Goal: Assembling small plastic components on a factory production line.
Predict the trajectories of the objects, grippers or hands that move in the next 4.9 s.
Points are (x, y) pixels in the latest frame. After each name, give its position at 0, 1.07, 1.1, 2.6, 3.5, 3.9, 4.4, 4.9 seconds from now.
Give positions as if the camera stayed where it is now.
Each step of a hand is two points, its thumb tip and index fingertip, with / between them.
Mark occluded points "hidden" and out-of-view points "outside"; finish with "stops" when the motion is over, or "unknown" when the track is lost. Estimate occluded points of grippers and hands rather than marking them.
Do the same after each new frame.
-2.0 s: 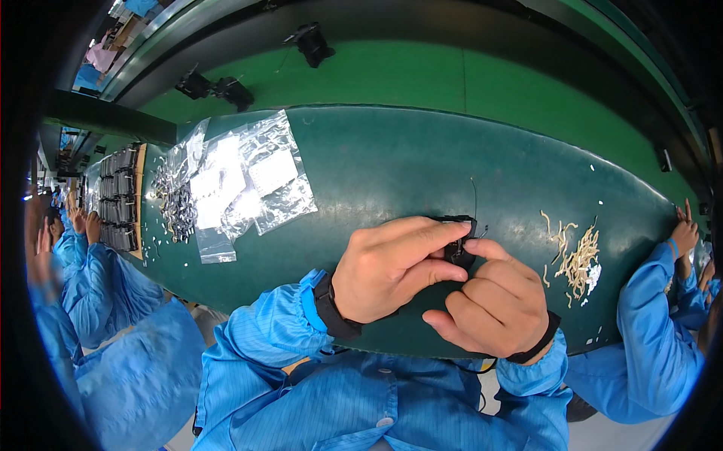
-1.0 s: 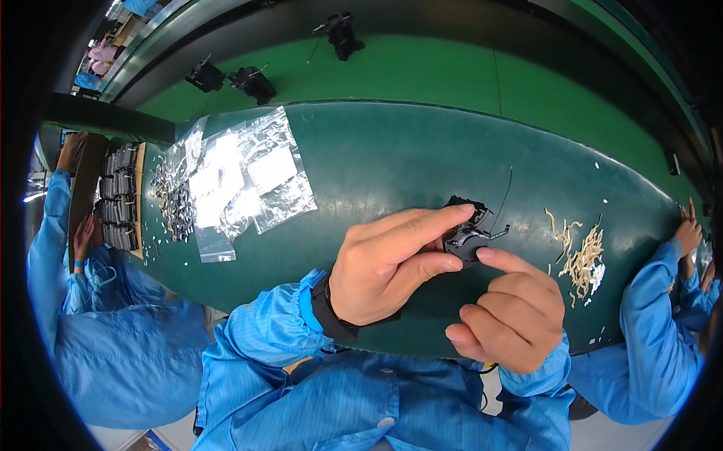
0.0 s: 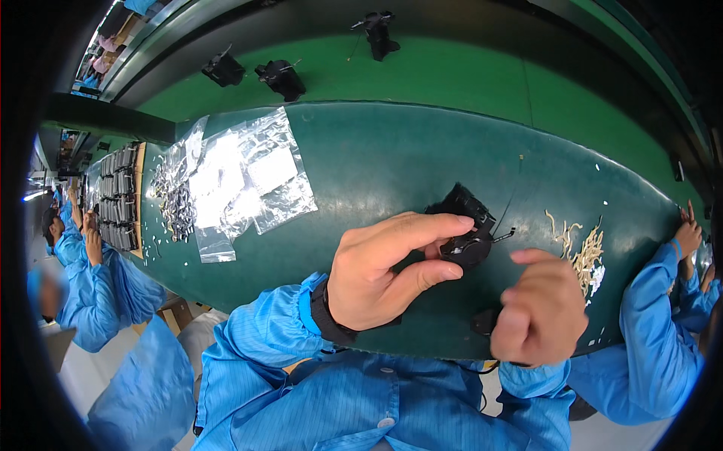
black plastic housing with wire: (463, 228) (469, 239) (467, 238) (460, 218) (462, 218) (460, 241) (476, 246) (181, 140)
left hand: (456, 277)/(461, 221) (463, 295)/(465, 234) (463, 294)/(463, 234) (459, 276)/(457, 236) (461, 280)/(460, 235) (449, 260)/(453, 231) (433, 196)/(434, 176) (464, 186)/(473, 177)
right hand: (486, 299)/(505, 290) (507, 247)/(500, 235) (505, 247)/(499, 236) (494, 246)/(499, 232) (491, 244)/(497, 230) (481, 242)/(483, 212) (462, 228)/(500, 168) (273, 121)/(289, 60)

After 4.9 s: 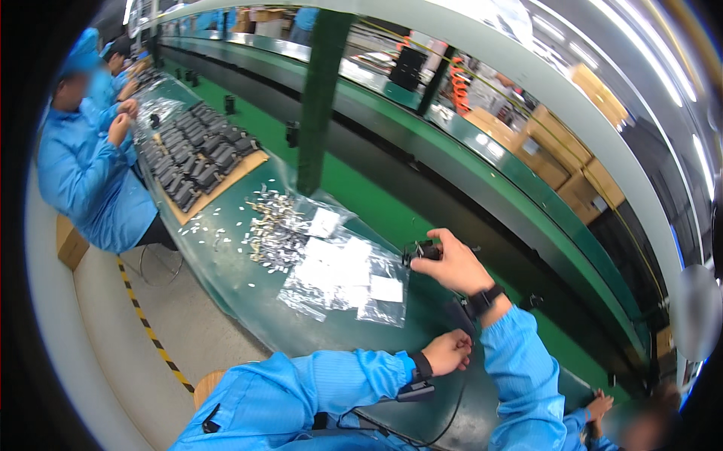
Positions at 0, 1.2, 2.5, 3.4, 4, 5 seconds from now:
black plastic housing with wire: (425, 253) (591, 312) stops
left hand: (464, 350)/(469, 348) (462, 346)/(470, 341) (471, 352)/(470, 341) (473, 337)/(472, 331) (470, 345)/(470, 322) (349, 404)/(344, 405)
right hand: (417, 267)/(434, 238) (467, 340)/(468, 336) (485, 333)/(478, 332) (484, 325)/(480, 324) (481, 327)/(476, 325) (475, 323)/(467, 323)

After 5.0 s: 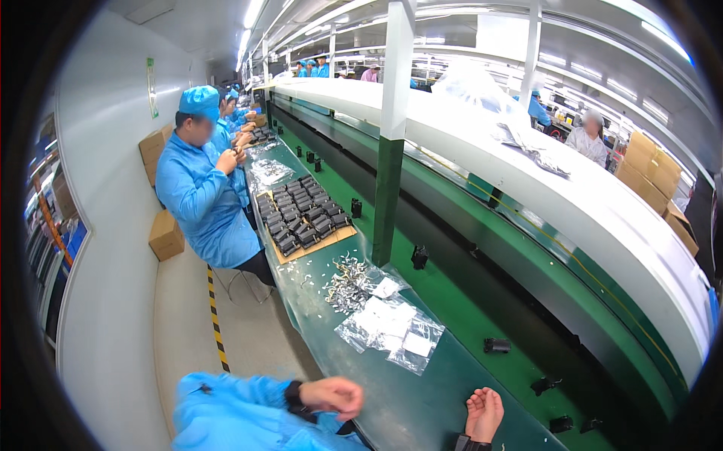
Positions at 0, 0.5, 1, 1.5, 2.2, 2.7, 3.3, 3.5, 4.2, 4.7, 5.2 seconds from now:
left hand: (352, 408)/(349, 410) (305, 364)/(304, 365) (391, 380)/(393, 377) (392, 381)/(395, 379) (391, 380)/(394, 378) (390, 378)/(392, 377) stops
right hand: (494, 392)/(487, 390) (475, 413)/(473, 411) outside outside outside outside outside outside outside outside outside

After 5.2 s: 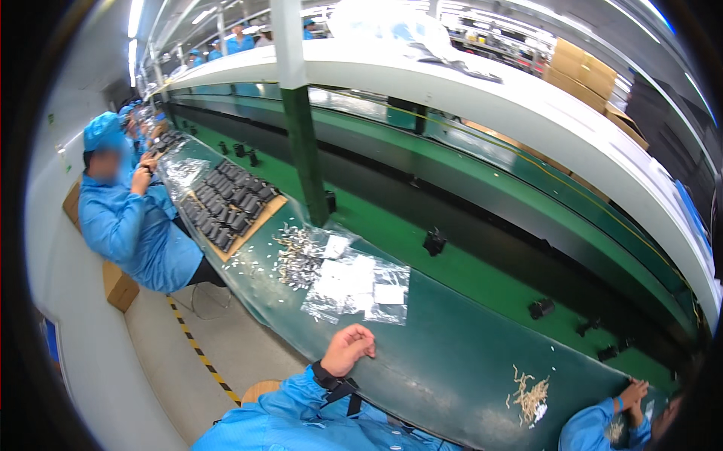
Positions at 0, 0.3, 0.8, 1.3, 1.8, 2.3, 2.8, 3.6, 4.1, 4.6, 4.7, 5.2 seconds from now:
black plastic housing with wire: (435, 241) (435, 241) (435, 241) (457, 256) (474, 279) (498, 276) (494, 280) (490, 291) (493, 297) (499, 291) stops
left hand: (369, 339)/(371, 337) (380, 342)/(383, 340) (447, 294)/(448, 294) (443, 296)/(445, 295) (461, 281)/(457, 273) (493, 279)/(497, 272) (492, 285)/(492, 270) (488, 300)/(490, 284) (489, 311)/(487, 283) (495, 311)/(496, 300) (498, 308)/(496, 300) (495, 304)/(494, 297)
right hand: outside outside (487, 383)/(486, 368) (454, 256)/(464, 247) (471, 280)/(473, 274) (504, 286)/(505, 272) (509, 284)/(510, 280) (497, 301)/(515, 280) (504, 305)/(515, 289) (502, 303)/(509, 293) stops

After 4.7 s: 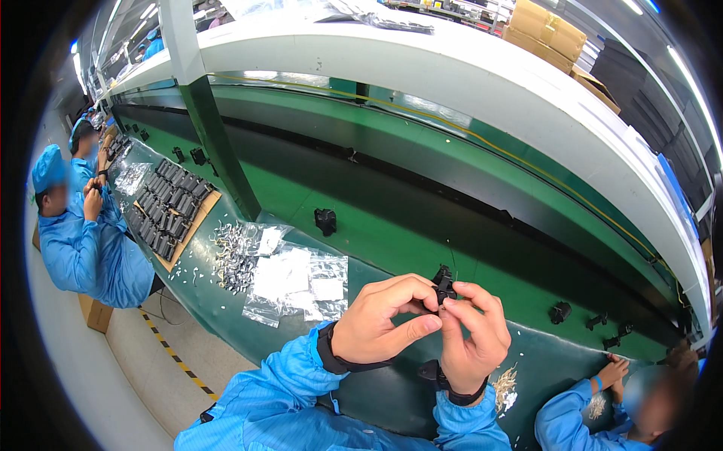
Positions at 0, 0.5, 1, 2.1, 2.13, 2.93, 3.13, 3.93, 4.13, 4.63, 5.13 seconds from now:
black plastic housing with wire: (444, 289) (440, 288) (441, 293) (443, 300) (444, 300) (443, 340) (453, 343) (460, 318) (462, 319) (461, 313) (457, 310)
thin beige backing strip: hidden (448, 308) (455, 305) (484, 321) (485, 330) hidden hidden hidden hidden hidden hidden
left hand: (437, 318)/(435, 308) (432, 314)/(432, 305) (433, 314)/(435, 303) (417, 308)/(413, 288) (424, 313)/(417, 287) (426, 333)/(452, 291) (429, 338)/(460, 297) (438, 330)/(462, 290) (438, 329)/(464, 294) (429, 321)/(460, 290) (422, 319)/(452, 291)
right hand: (442, 309)/(449, 297) (441, 310)/(453, 296) (457, 306)/(460, 301) (497, 329)/(497, 328) (497, 338)/(498, 337) (486, 347)/(505, 318) (464, 342)/(481, 319) (466, 336)/(482, 320) (461, 342)/(472, 329) (446, 348)/(459, 335) (438, 348)/(453, 337)

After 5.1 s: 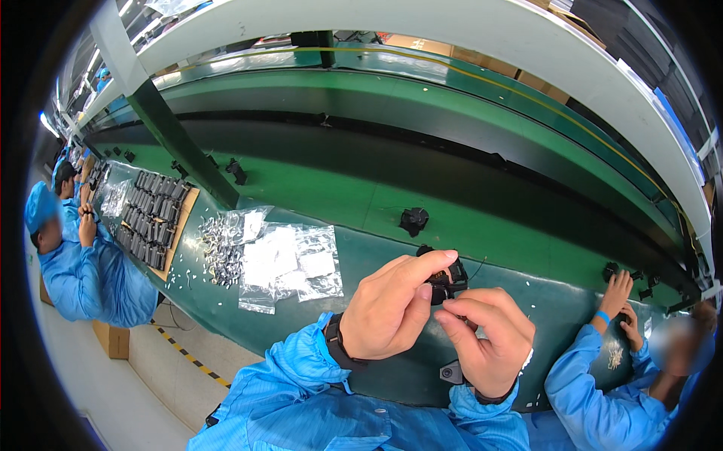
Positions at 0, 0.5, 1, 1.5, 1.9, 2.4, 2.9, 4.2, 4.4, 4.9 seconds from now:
black plastic housing with wire: (445, 278) (440, 272) (444, 278) (448, 283) (439, 277) (430, 276) (394, 215) (401, 212) (401, 212) hidden
black plastic housing with wire: (413, 221) (413, 221) (413, 221) (413, 221) (413, 221) (413, 221) (413, 221) (478, 233) (474, 234) (449, 237)
left hand: (415, 286)/(443, 251) (422, 287)/(439, 249) (429, 290)/(435, 248) (434, 309)/(441, 263) (441, 312)/(439, 263) (437, 308)/(440, 269) (397, 233)/(387, 202) (375, 208)/(373, 201) (376, 204)/(374, 195) (423, 238)/(420, 212)
right hand: (438, 318)/(451, 304) (439, 309)/(451, 297) (457, 294)/(471, 269) (475, 287)/(478, 266) (448, 339)/(468, 329) (408, 367)/(436, 331) (494, 280)/(495, 284) (466, 236)/(482, 221) (456, 235)/(477, 213) (448, 248)/(456, 215)

